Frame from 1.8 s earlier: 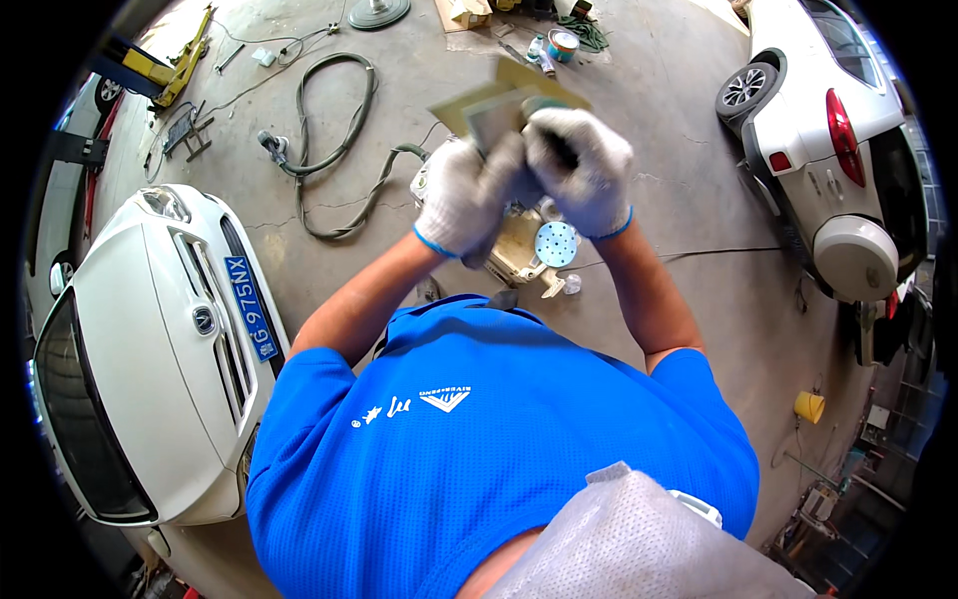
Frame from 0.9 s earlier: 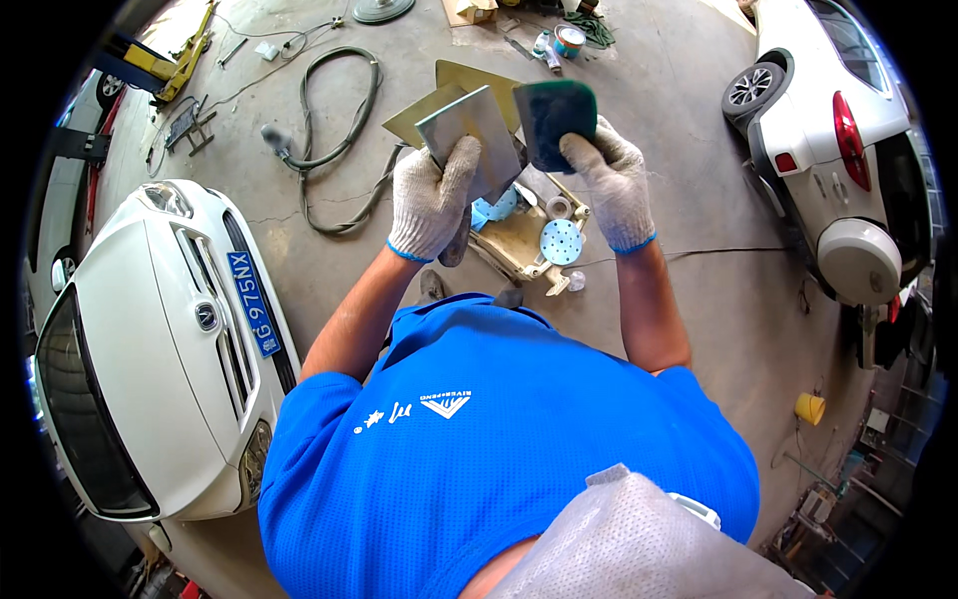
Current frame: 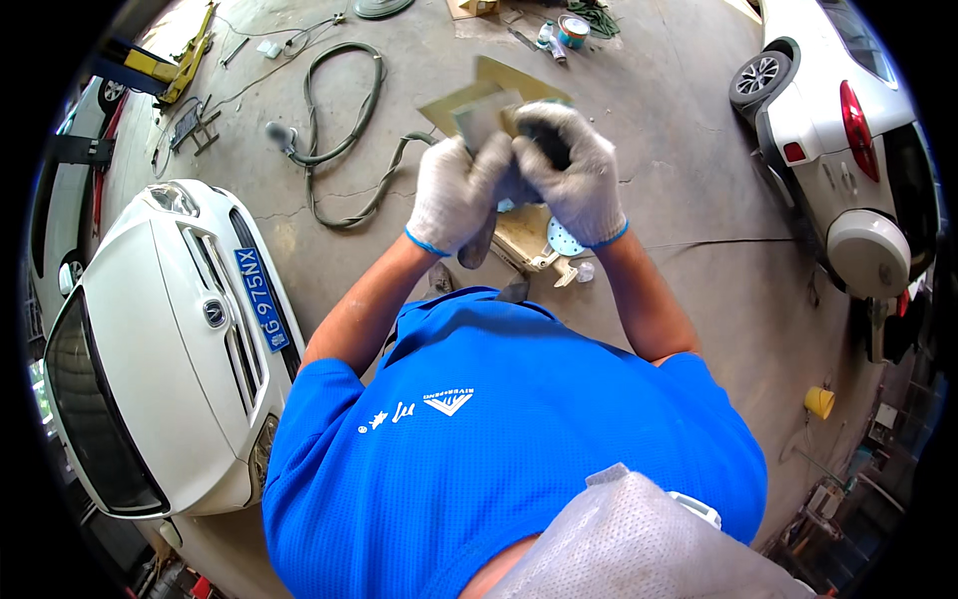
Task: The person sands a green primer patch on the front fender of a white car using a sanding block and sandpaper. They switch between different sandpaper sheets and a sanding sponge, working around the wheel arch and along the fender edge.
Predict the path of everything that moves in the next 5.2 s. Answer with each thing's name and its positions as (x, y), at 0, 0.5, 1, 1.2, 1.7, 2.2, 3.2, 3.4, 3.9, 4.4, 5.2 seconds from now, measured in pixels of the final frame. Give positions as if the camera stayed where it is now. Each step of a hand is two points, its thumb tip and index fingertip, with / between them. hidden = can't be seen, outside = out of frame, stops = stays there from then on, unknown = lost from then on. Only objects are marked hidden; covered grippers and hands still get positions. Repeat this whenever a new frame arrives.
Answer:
bunch of yellowish spreaders with a putty knife: (486, 114) (496, 126) (487, 110) (487, 101) (508, 118) (509, 129) (488, 97) (505, 105) (515, 128) (524, 102) (538, 175)
dark green scraper pad: (546, 135) (559, 125) (549, 137) (541, 150) (563, 128) (567, 112) (563, 140) (574, 121) (577, 104) (569, 157) (683, 260)
left hand: (508, 147)/(511, 162) (522, 148)/(523, 154) (509, 137)/(509, 154) (510, 140)/(513, 163) (528, 154)/(529, 168) (526, 147)/(520, 166) (508, 133)/(509, 135) (525, 142)/(524, 137) (539, 149)/(533, 151) (535, 122)/(525, 130) (553, 192)/(534, 181)
right hand: (526, 138)/(525, 112) (530, 134)/(533, 113) (524, 152)/(526, 127) (525, 156)/(527, 132) (533, 142)/(538, 119) (536, 133)/(542, 113) (540, 146)/(543, 126) (543, 132)/(550, 113) (544, 122)/(551, 101) (559, 174)/(564, 156) (695, 247)/(695, 240)

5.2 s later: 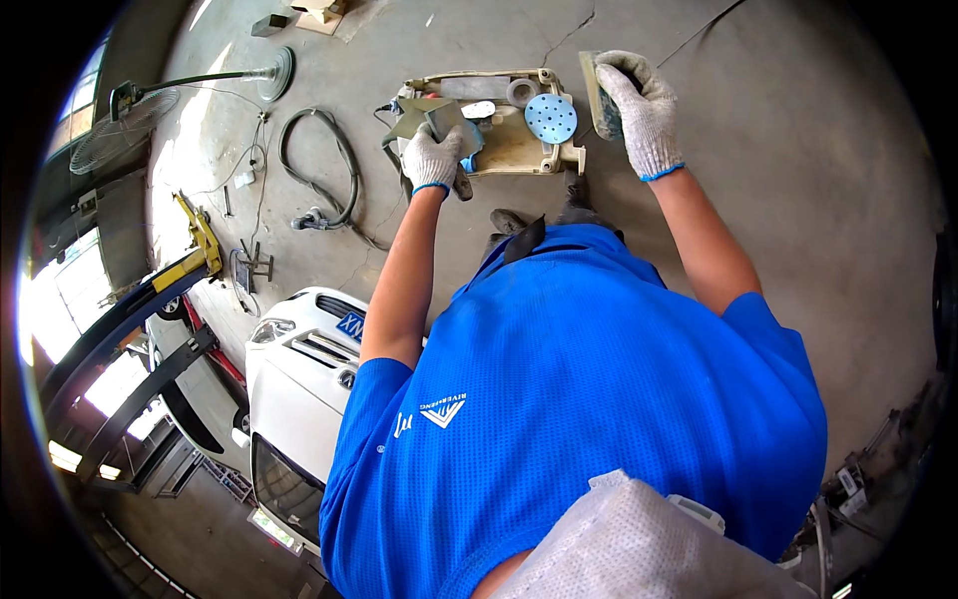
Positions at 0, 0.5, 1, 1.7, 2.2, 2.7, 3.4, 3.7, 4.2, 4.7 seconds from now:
bunch of yellowish spreaders with a putty knife: (436, 126) (398, 195) (322, 285) (259, 345) (224, 299) (210, 328) (195, 336) (213, 352) (225, 376) (234, 372)
dark green scraper pad: (602, 96) (560, 112) (326, 326) (288, 349) (214, 331) (185, 321) (185, 307) (190, 334) (209, 368) (228, 371)
left hand: (459, 128)/(442, 131) (422, 182)/(406, 184) (316, 293)/(320, 275) (261, 354)/(259, 341) (225, 307)/(225, 298) (208, 330)/(210, 323) (194, 340)/(197, 336) (212, 355)/(216, 352) (223, 376)/(225, 374) (232, 371)/(233, 370)
right hand: (602, 69)/(597, 62) (547, 93)/(551, 64) (329, 328)/(323, 323) (290, 349)/(285, 348) (217, 333)/(211, 332) (181, 323)/(183, 318) (185, 310)/(188, 309) (188, 336)/(192, 335) (208, 371)/(212, 371) (227, 372)/(231, 373)

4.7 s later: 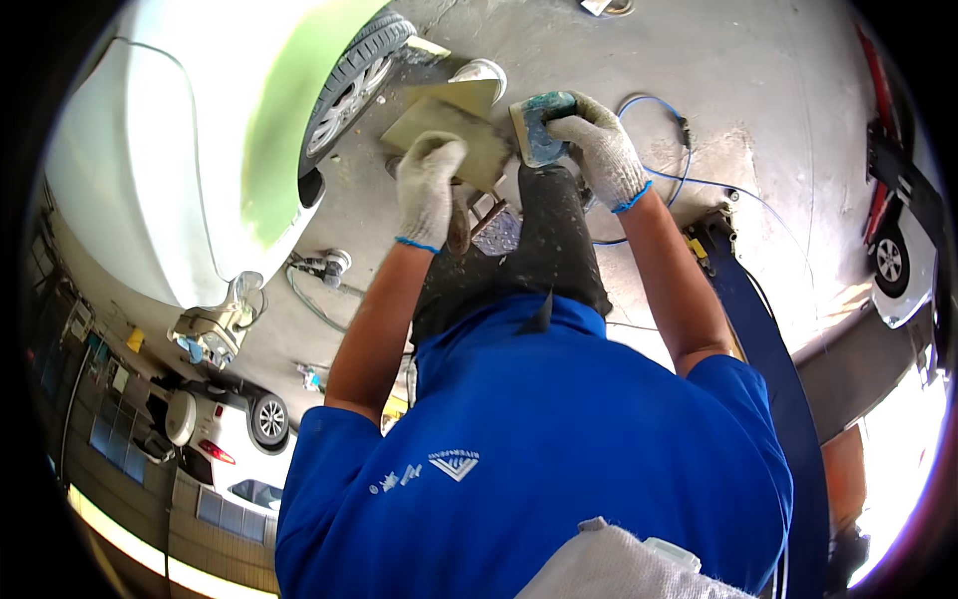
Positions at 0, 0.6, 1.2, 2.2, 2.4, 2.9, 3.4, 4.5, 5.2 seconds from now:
bunch of yellowish spreaders with a putty knife: (449, 132) (506, 91) (490, 32) (387, 142) (432, 144) (427, 156) (415, 160) stops
dark green scraper pad: (542, 127) (515, 103) (498, 41) (476, 87) (444, 75) outside outside outside outside
left hand: (456, 147)/(460, 142) (497, 218)/(487, 205) (475, 192)/(472, 191) (378, 149)/(388, 132) (426, 148)/(426, 138) (452, 167)/(451, 161) (445, 166)/(446, 161) stops
right hand: (550, 128)/(534, 107) (514, 104)/(512, 99) (499, 43)/(496, 37) (478, 75)/(463, 64) (440, 62)/(426, 46) outside outside outside outside

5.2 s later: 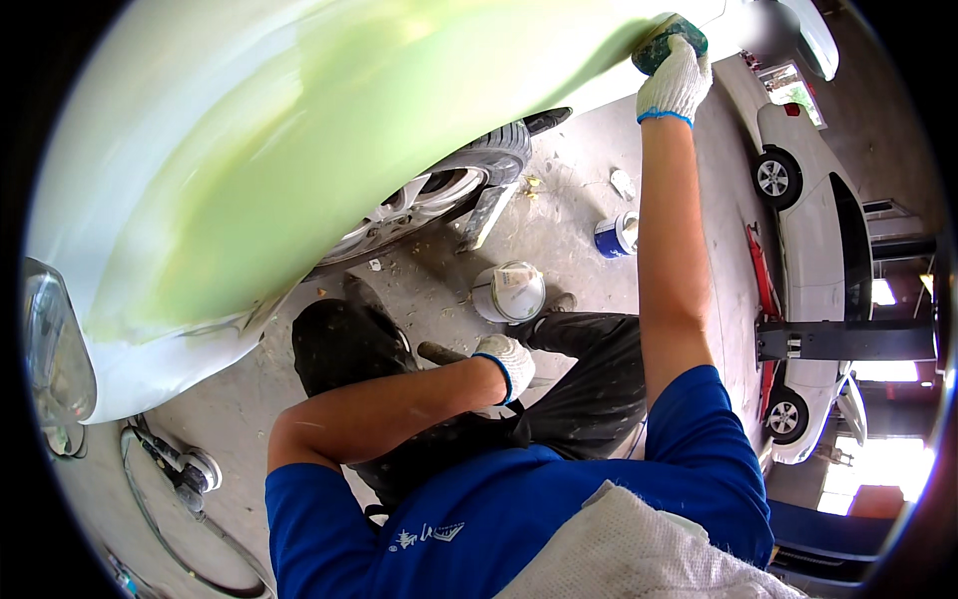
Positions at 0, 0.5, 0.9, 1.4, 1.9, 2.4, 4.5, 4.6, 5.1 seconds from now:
dark green scraper pad: (668, 45) (679, 60) (666, 48) (660, 40) (639, 33) (611, 33) (671, 52) (665, 47) (674, 59)
right hand: (676, 39)/(682, 27) (685, 51)/(686, 42) (668, 38)/(674, 31) (664, 32)/(671, 19) (639, 31)/(650, 17) (600, 39)/(612, 15) (679, 43)/(678, 36) (674, 38)/(671, 31) (684, 51)/(678, 42)

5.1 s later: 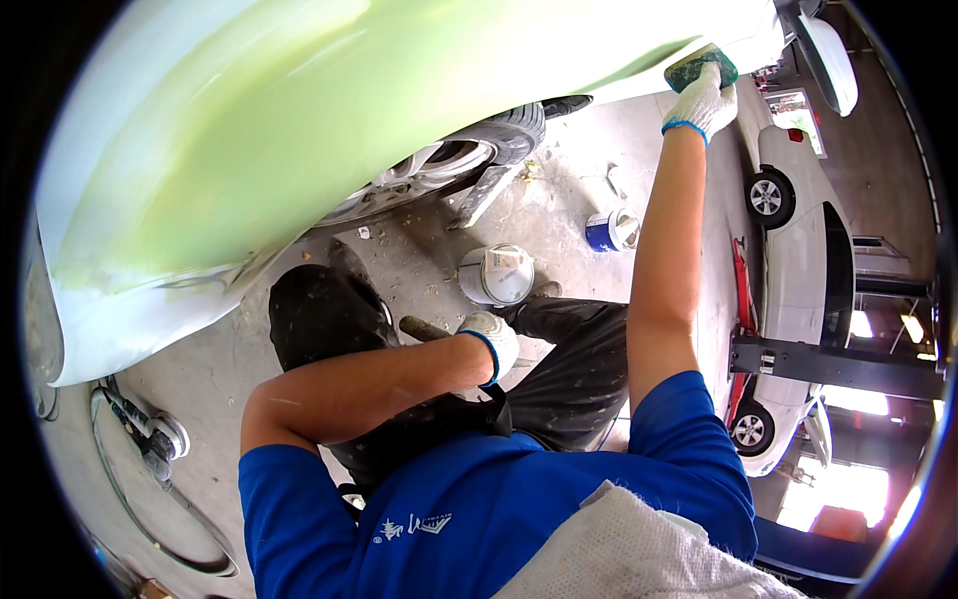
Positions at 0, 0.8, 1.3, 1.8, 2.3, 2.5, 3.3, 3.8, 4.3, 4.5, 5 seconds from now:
bunch of yellowish spreaders with a putty knife: (434, 331) (430, 333) (430, 334) (429, 335) (431, 333) (431, 333) (472, 337) (497, 339) (494, 347) (500, 358) (470, 291)
dark green scraper pad: (700, 67) (694, 42) (685, 34) (671, 27) (634, 22) (573, 37) (411, 272) (520, 284) (521, 304) (523, 298) (519, 306)
left hand: (491, 359)/(488, 352) (486, 362)/(485, 354) (485, 364)/(485, 356) (486, 363)/(486, 355) (488, 361)/(487, 354) (489, 360)/(490, 352) (486, 342)/(484, 334) (489, 342)/(479, 330) (494, 348)/(491, 337) (491, 361)/(487, 357) (468, 289)/(461, 293)
right hand: (712, 62)/(707, 52) (697, 36)/(697, 26) (673, 27)/(684, 18) (637, 29)/(654, 10) (576, 44)/(607, 8) (509, 68)/(548, 15) (428, 289)/(416, 255) (524, 295)/(521, 278) (526, 305)/(517, 291) (523, 303)/(519, 288) (525, 296)/(517, 281)

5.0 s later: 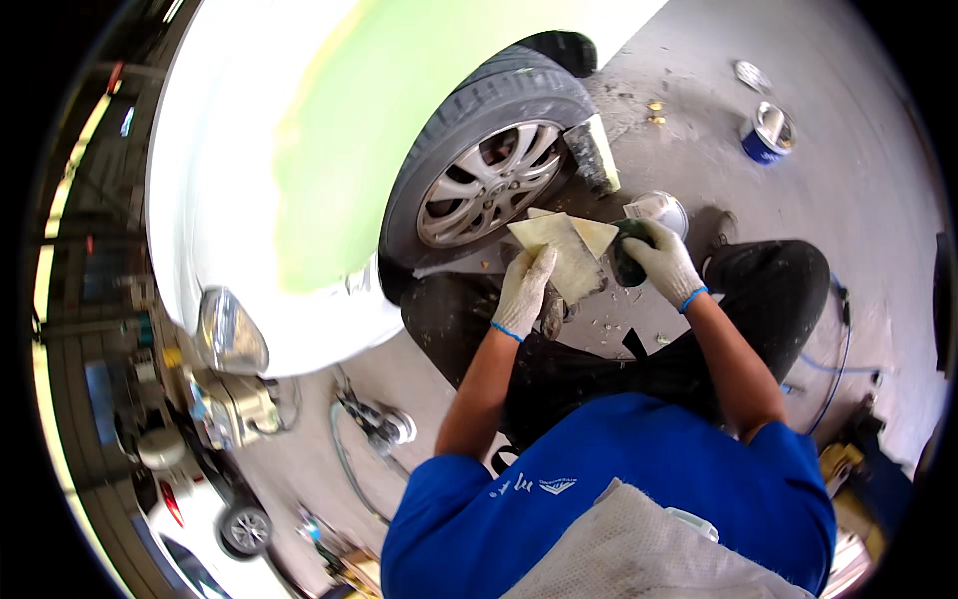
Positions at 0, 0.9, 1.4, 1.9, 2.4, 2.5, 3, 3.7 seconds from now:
bunch of yellowish spreaders with a putty knife: (563, 252) (587, 273) (542, 247) (555, 246) (555, 232) (584, 188) (590, 159) (574, 159)
dark green scraper pad: (627, 252) (614, 268) (610, 273) (665, 229) (675, 226) stops
left hand: (552, 250)/(561, 255) (578, 262)/(586, 257) (526, 242)/(533, 236) (543, 246)/(546, 240) (542, 224)/(549, 225) (562, 205)/(563, 202) (542, 99)/(540, 32) (520, 32)/outside
right hand: (627, 240)/(622, 227) (600, 261)/(602, 252) (609, 258)/(610, 254) (623, 228)/(621, 234) (577, 232)/(563, 211) (600, 195)/(574, 168) (617, 178)/(608, 165) (597, 175)/(589, 168)

